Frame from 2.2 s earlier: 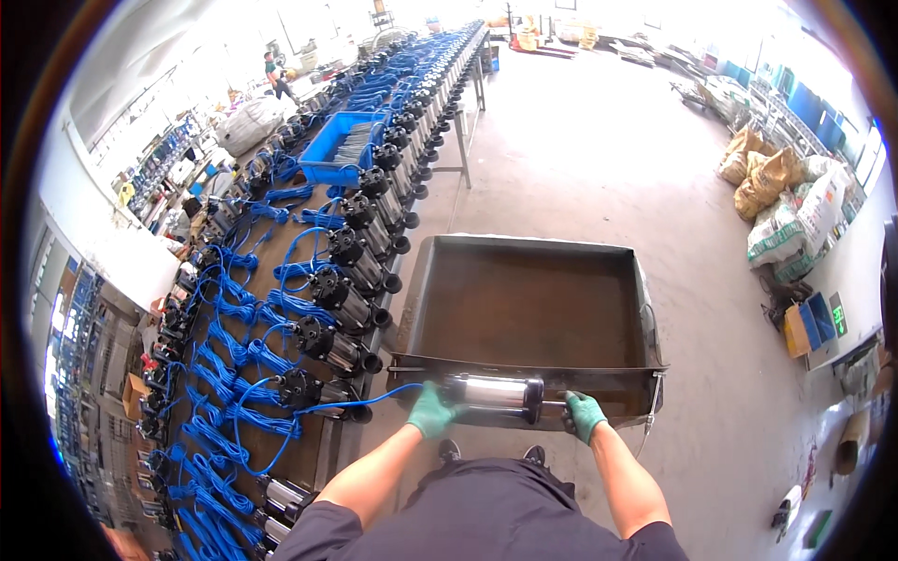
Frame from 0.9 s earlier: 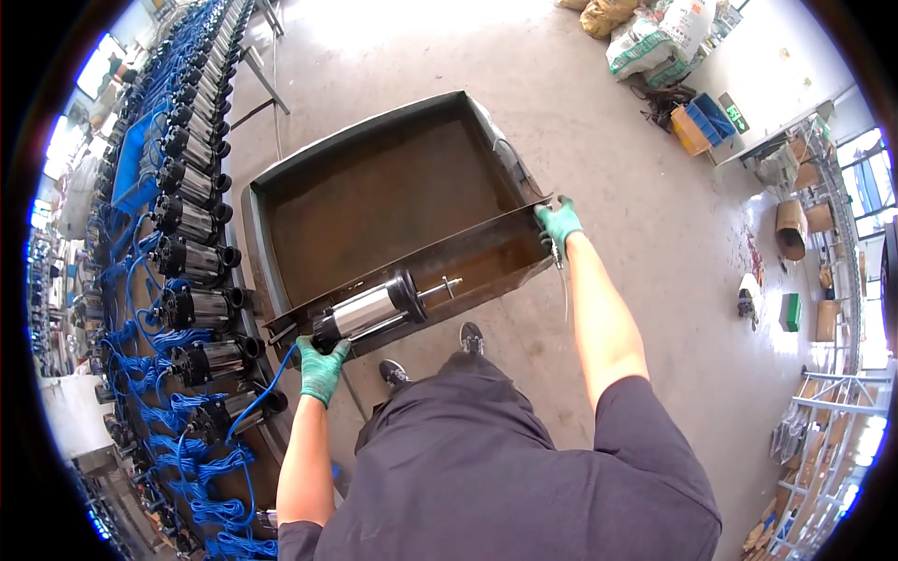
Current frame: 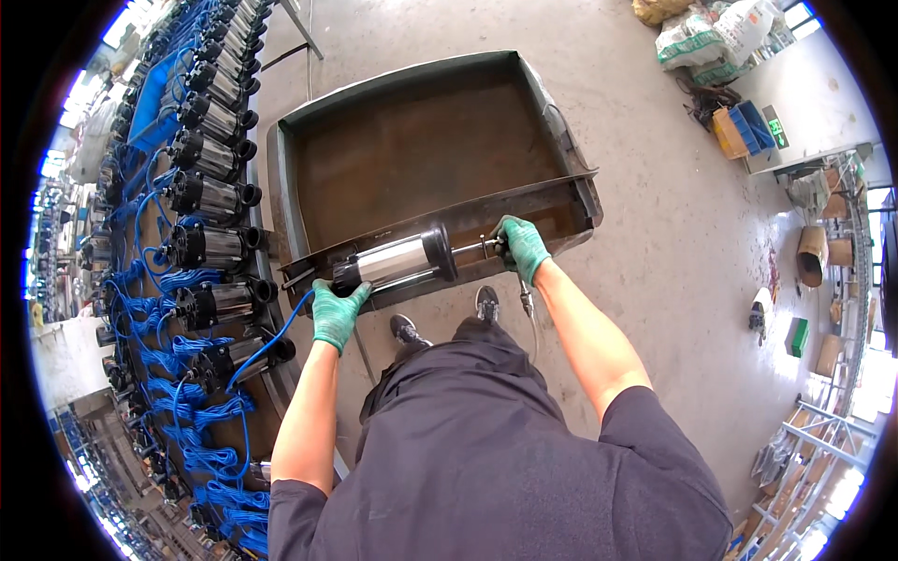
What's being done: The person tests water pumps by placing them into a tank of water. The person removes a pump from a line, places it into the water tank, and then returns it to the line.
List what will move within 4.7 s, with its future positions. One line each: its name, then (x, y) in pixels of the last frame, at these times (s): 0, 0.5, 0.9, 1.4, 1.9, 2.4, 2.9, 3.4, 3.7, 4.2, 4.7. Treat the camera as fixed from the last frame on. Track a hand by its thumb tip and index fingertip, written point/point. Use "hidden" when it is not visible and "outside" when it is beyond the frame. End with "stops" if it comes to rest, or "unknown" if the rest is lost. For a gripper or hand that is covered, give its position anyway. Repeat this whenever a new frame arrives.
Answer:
metal air nozzle with hose: (519, 276) (520, 277) (552, 266) (598, 229) (585, 212) stops
metal T-handle valve fitting: (297, 278) (297, 278) (297, 278) (297, 278) (297, 278) (300, 282) (284, 285) (307, 294) (309, 296) (315, 294) (317, 292)
left hand: (365, 288)/(338, 284) (368, 288)/(338, 285) (368, 288)/(341, 284) (373, 285)/(336, 281) (296, 297)/(293, 280) (295, 294)/(297, 272) (287, 285)/(293, 284) (309, 287)/(318, 288) (310, 285)/(320, 291) (325, 295)/(329, 285) (332, 295)/(323, 293)
right hand: (501, 229)/(493, 237) (500, 228)/(497, 236) (539, 226)/(538, 219) (584, 182)/(594, 180) (443, 197)/(449, 183) (413, 220)/(419, 213) (417, 218)/(422, 214) unknown

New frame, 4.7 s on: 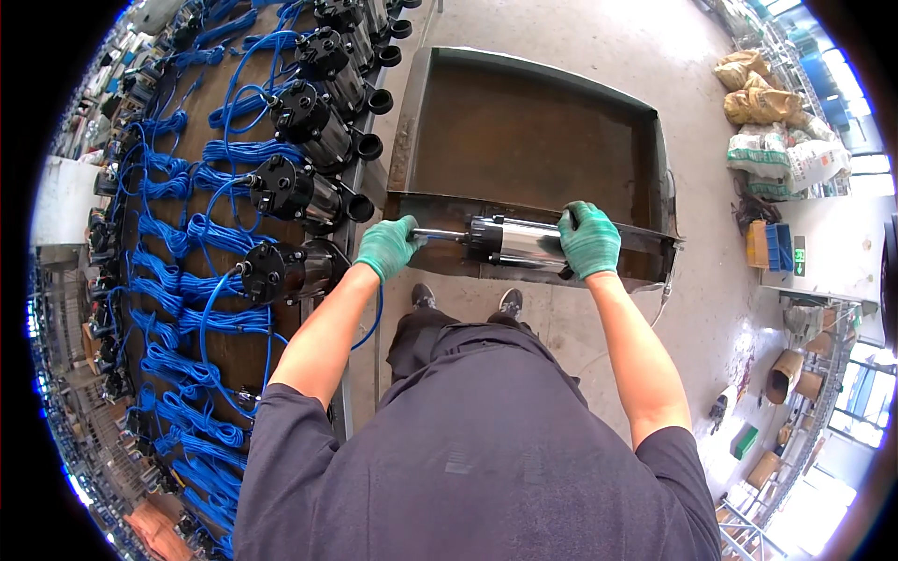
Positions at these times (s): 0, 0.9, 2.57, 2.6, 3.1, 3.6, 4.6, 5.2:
steel and black water pump with blue cable: (528, 243) (527, 242) hidden hidden (526, 242) (526, 242) (546, 245) (546, 245)
metal air nozzle with hose: (671, 268) (671, 268) (671, 268) (671, 268) (671, 268) (671, 268) (667, 276) (541, 279)
left hand: (424, 242)/(413, 236) (426, 214)/(411, 240) (421, 242)/(407, 236) (420, 241)/(406, 235) (420, 244)/(426, 238) (428, 238)/(412, 234) (381, 246)/(382, 236) (562, 249)/(551, 215)

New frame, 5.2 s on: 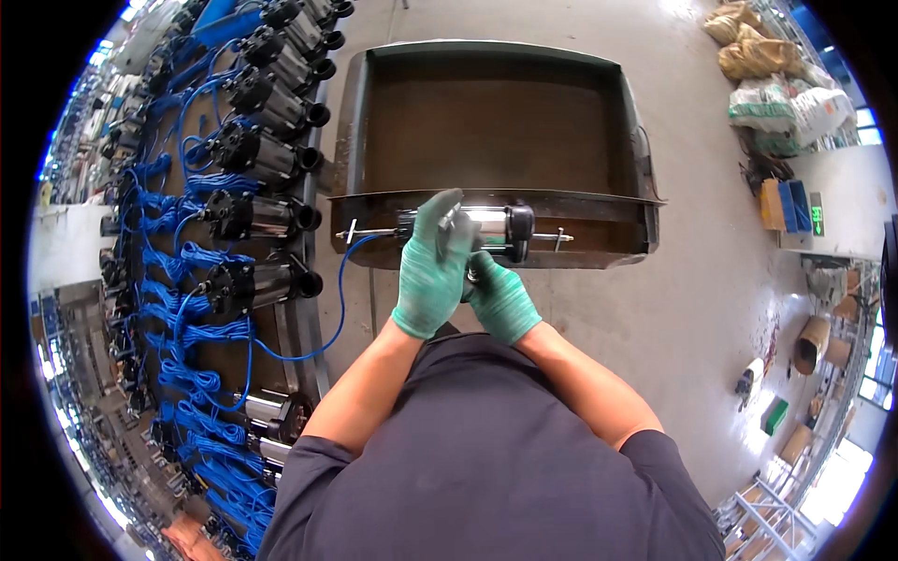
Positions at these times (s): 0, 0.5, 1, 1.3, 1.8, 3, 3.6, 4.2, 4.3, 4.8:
steel and black water pump with blue cable: (474, 229) (463, 232) (468, 234) (468, 235) (459, 232) (465, 233) (488, 232) (518, 149) (508, 157) (478, 160)
metal air nozzle with hose: (467, 266) (333, 284) (340, 279) (341, 279) (334, 267) (640, 187) stops
left hand: (465, 232)/(453, 198) (318, 224)/(327, 238) (344, 221)/(351, 233) (347, 221)/(352, 233) (317, 209)/(322, 213) (356, 279)/(347, 275) (342, 341)/(348, 334) (383, 180)/(386, 171) (380, 179)/(382, 172) (376, 177)/(374, 179)
right hand: (458, 285)/(461, 262) (495, 201)/(499, 196) (501, 197)/(503, 197) (502, 196)/(503, 196) (486, 214)/(485, 198) (596, 228)/(604, 218) (537, 209)/(528, 198) (550, 130)/(543, 123) (537, 136)/(531, 131) (506, 149)/(503, 143)

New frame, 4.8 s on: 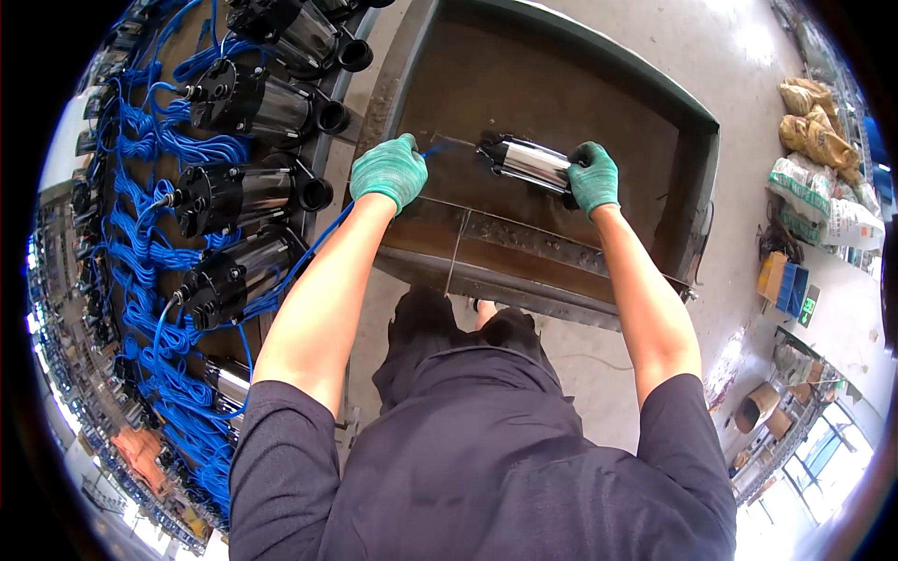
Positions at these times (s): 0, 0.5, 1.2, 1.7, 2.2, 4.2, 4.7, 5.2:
steel and black water pump with blue cable: (535, 164) (521, 160) (513, 160) (508, 159) (509, 161) hidden (510, 162) (510, 162)
left hand: (413, 155)/(410, 153) (406, 151)/(399, 151) (401, 149)/(391, 148) stops
right hand: (572, 166)/(571, 158) (581, 165)/(575, 153) (655, 233)/(656, 228) stops

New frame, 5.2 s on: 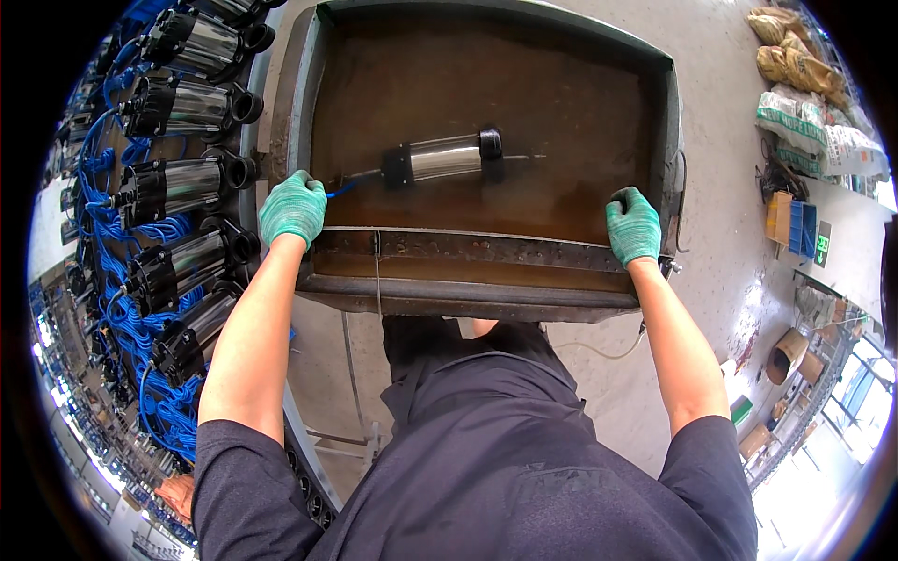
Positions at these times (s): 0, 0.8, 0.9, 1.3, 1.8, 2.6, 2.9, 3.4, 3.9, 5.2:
steel and black water pump with blue cable: (443, 158) (442, 158) (441, 157) (433, 160) (434, 163) (434, 209) (404, 305) (430, 289) (424, 283) (432, 279)
metal T-handle valve fitting: (359, 174) (359, 174) (359, 174) (359, 174) (359, 174) (359, 174) (359, 174) (359, 174) (322, 257) (335, 267)
left hand: (312, 183)/(308, 186) (314, 183)/(310, 187) (315, 182)/(310, 186) (321, 178)/(317, 185) (322, 179)/(318, 185) (201, 222)/(211, 211) (183, 303)/(192, 289) (305, 361)/(303, 346) (307, 288)/(292, 255) (316, 287)/(312, 261)
right hand: (615, 201)/(617, 200) (615, 195)/(621, 197) (616, 195)/(621, 197) (522, 146)/(538, 131) (492, 148)/(509, 128) (550, 186)/(557, 171) (502, 268)/(508, 251) (487, 284)/(494, 269) (452, 278)/(462, 256) (482, 264)/(489, 258)

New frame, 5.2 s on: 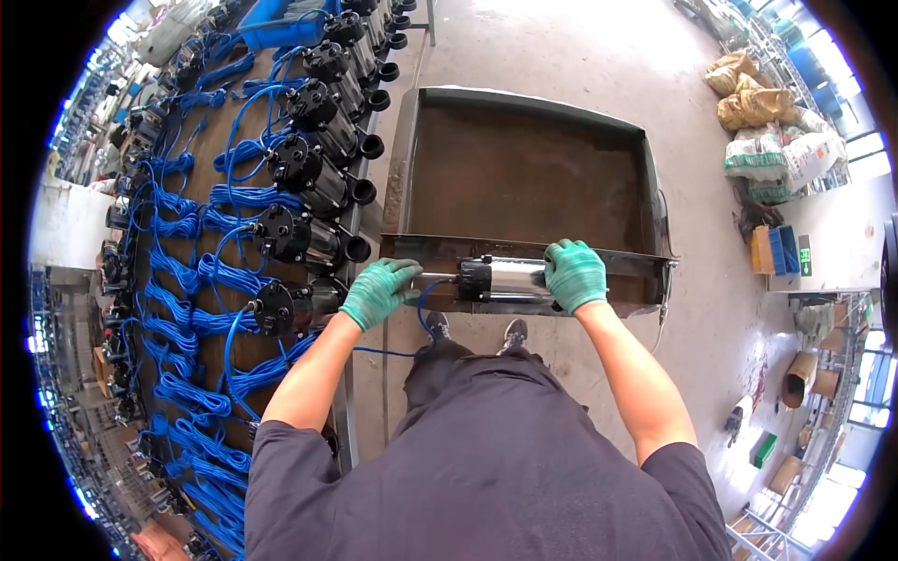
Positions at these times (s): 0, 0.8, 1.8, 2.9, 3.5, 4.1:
metal T-handle valve fitting: (432, 276) (429, 274) (426, 276) (402, 247) stops
left hand: (414, 291)/(417, 267) (415, 261)/(417, 267) (409, 263)/(412, 261) (468, 304)/(449, 264) stops
right hand: (549, 263)/(553, 259) (546, 266)/(552, 259) (549, 262)/(552, 258) (585, 294)/(588, 290) (576, 282)/(572, 293) (581, 280)/(569, 274)

